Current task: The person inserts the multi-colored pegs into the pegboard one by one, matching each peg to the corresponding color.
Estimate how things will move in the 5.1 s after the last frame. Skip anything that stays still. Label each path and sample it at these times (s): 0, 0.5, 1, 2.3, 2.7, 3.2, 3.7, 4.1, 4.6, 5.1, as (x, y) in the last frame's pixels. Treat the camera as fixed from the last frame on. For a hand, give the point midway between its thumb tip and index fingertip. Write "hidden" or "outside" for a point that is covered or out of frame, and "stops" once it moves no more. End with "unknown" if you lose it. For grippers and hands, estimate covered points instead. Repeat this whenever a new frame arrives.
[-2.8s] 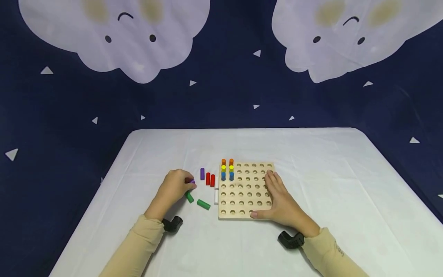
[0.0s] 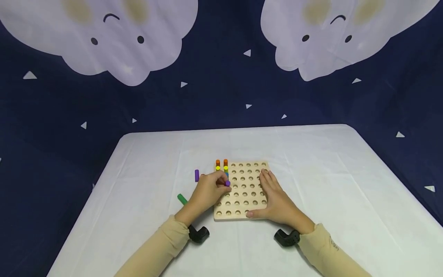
purple peg: (197, 175) (197, 175) (197, 175) (196, 173) (195, 175) (194, 177) (196, 172) (207, 175) (216, 182) (217, 181)
left hand: (230, 188) (230, 188) (229, 188) (200, 174) (197, 176) (195, 177) (199, 173) (211, 178) (219, 185) (220, 184)

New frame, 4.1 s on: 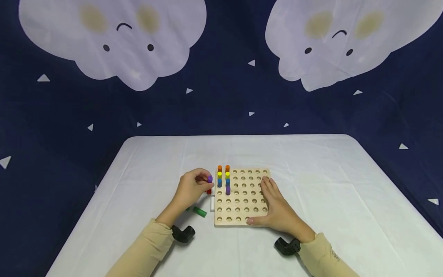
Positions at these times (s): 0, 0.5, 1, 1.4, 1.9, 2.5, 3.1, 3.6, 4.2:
purple peg: (210, 179) (218, 187) (219, 186) (220, 189) stops
green peg: (200, 212) (200, 212) (200, 212) (200, 212) (200, 212) (200, 212) (200, 211) (204, 209) (213, 199)
left hand: (213, 182) (222, 190) (222, 189) (223, 192) (222, 192) (210, 197) (205, 213) (207, 212) (217, 202)

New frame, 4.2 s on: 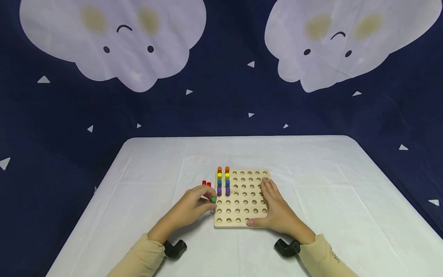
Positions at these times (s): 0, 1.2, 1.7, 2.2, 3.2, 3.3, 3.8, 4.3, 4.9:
green peg: (213, 200) (228, 198) stops
green peg: (181, 202) (181, 202) (181, 202) (181, 202) (197, 203) (202, 203) (215, 196) (218, 197) (219, 200)
left hand: (216, 203) (232, 201) (231, 200) (198, 205) (199, 206) (203, 206) (217, 201) stops

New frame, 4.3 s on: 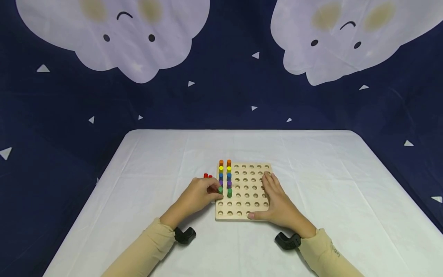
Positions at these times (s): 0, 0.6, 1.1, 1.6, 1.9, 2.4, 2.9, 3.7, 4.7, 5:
red peg: (206, 176) (206, 176) (206, 176) (206, 180) (201, 181) (200, 180) (211, 187) (223, 197) (227, 197) (229, 196)
left hand: (223, 195) (221, 195) (206, 180) (207, 182) (201, 182) (203, 181) (214, 191) (227, 201) (231, 201) (232, 200)

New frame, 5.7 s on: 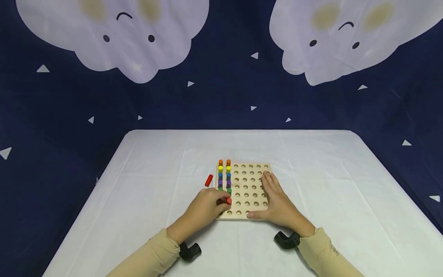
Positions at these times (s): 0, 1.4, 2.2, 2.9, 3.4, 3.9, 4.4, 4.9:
red peg: (209, 180) (203, 181) (205, 185) (218, 197) (220, 198) (219, 195) (219, 200) (220, 200)
left hand: (232, 204) (204, 180) (209, 189) (221, 201) (222, 202) (222, 199) (222, 205) (213, 194)

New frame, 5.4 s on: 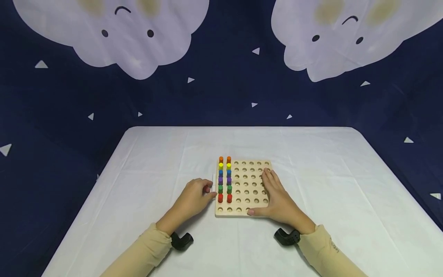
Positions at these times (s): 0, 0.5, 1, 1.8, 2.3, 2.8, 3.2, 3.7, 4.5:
white peg: (213, 190) (209, 196) (209, 195) (228, 204) (227, 206) stops
left hand: (214, 191) (210, 199) (212, 198) (232, 209) (232, 210) (228, 209) (212, 184) (214, 180) (211, 186)

